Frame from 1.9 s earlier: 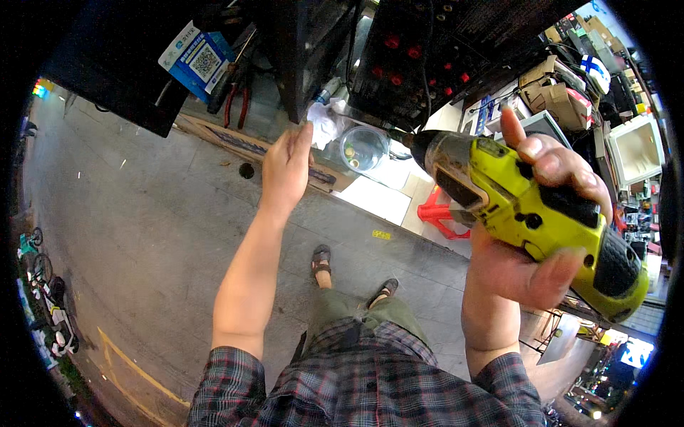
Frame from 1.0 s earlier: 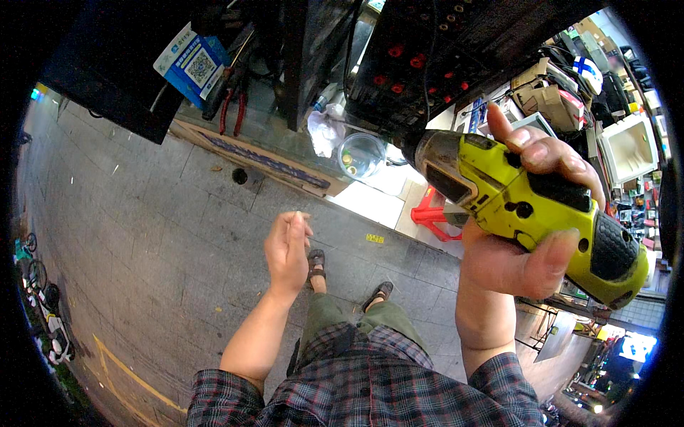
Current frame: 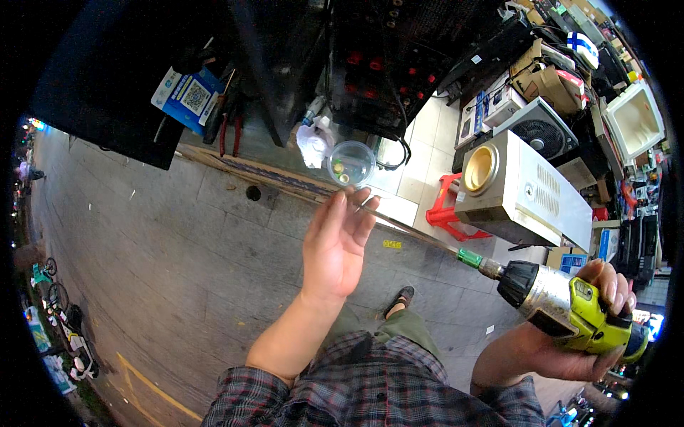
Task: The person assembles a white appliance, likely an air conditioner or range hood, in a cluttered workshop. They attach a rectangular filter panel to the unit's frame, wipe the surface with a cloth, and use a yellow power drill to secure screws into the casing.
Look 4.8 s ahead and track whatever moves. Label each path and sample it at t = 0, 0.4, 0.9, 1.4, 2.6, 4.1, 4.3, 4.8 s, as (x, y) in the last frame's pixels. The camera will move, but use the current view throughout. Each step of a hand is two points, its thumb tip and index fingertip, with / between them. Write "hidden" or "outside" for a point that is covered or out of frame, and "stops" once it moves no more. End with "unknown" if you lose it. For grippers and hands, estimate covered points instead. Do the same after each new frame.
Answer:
yellow power drill: (566, 310) (555, 294) (528, 328) (558, 286) (554, 173) (545, 230) (538, 238) (532, 236)
white water dispenser: (524, 192) (524, 192) (524, 192) (524, 192) (517, 196) (498, 206) (492, 215) (489, 217)
left hand: (333, 200)/(349, 190) (387, 293)/(392, 301) (438, 281)/(439, 284) (439, 238)/(443, 252) (458, 203)/(464, 207) (402, 195)/(405, 195) (390, 201)/(394, 201) (392, 201)/(395, 202)
right hand: (605, 360)/(626, 302) (584, 285)/(573, 275) (532, 321)/(527, 315) (557, 281)/(549, 283) (548, 174)/(541, 174) (546, 237)/(548, 223) (539, 246)/(541, 233) (532, 244)/(536, 229)

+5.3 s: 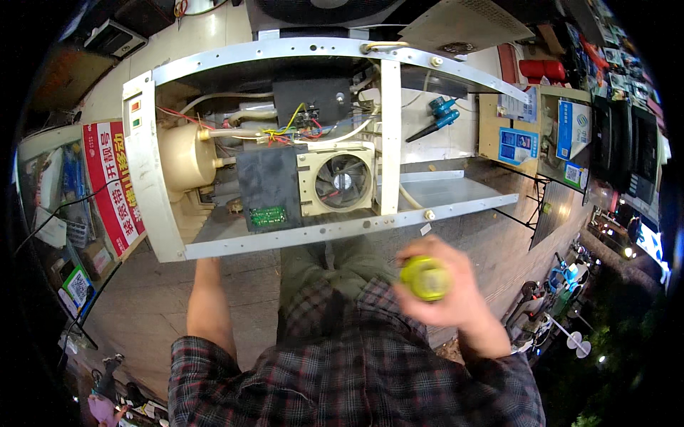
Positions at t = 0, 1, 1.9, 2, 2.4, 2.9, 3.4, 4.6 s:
yellow power drill: (424, 279) (491, 122) (460, 133) (461, 133) (460, 133) (458, 134) (453, 135) (454, 147)
white water dispenser: (310, 149) (391, 146) stops
left hand: (205, 219)/(212, 214) (443, 164)/(444, 163) (404, 99)/(413, 110) (405, 96)/(418, 108) (411, 113)/(406, 110) (397, 118)/(393, 113) (384, 111)/(392, 112) (375, 114)/(383, 114)
right hand: (402, 294)/(409, 252) (510, 111)/(490, 110) (480, 127)/(471, 125) (481, 128)/(473, 127) (482, 130)/(472, 130) (480, 130)/(468, 130) (476, 129)/(464, 126) (471, 158)/(456, 144)

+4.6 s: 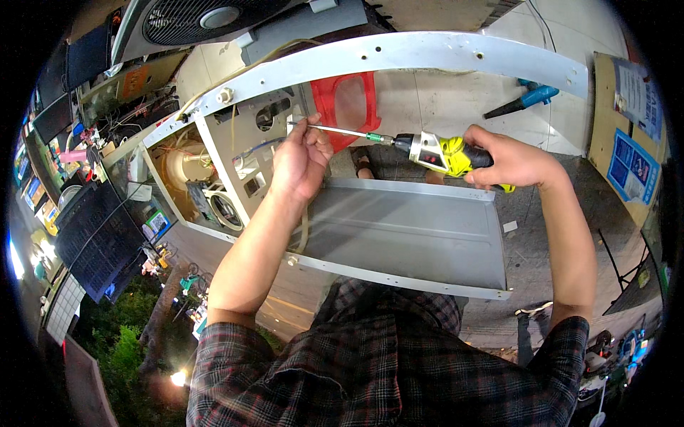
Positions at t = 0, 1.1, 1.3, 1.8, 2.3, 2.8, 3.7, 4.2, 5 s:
yellow power drill: (449, 156) (444, 148) (443, 149) (437, 150) (434, 149) (436, 149) (329, 350) (224, 322) (203, 301)
white water dispenser: (310, 165) (310, 165) (310, 165) (307, 169) (309, 169) (310, 167) (260, 145) stops
left hand: (301, 120)/(317, 116) (276, 142)/(295, 142) (182, 154)/(199, 144) (207, 126)/(230, 121) (200, 119)/(237, 113) (213, 121)/(237, 117) (287, 320)/(308, 295) (242, 314)/(244, 304) (209, 297)/(212, 296)
right hand: (470, 181)/(465, 148) (458, 159)/(451, 159) (453, 168)/(451, 160) (451, 171)/(453, 163) (447, 174)/(457, 161) (446, 174)/(456, 165) (366, 375)/(358, 328) (251, 342)/(228, 324) (240, 301)/(237, 290)

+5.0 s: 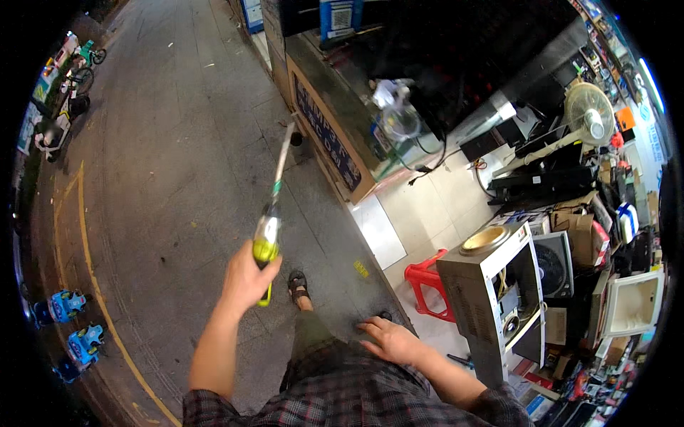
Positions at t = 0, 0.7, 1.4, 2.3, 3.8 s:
yellow power drill: (265, 248) (350, 45) (346, 44) (346, 44) hidden
black-handled screwdriver: hidden (335, 38) (335, 43) (297, 43) outside
left hand: (279, 259)/(262, 253) (356, 64)/(340, 54) (323, 52)/(314, 46) (278, 53)/(271, 54) (408, 361)/(397, 365)
right hand: (366, 343)/(364, 326) (324, 264)/(326, 250) (289, 246)/(299, 240) (292, 302)/(298, 304) outside

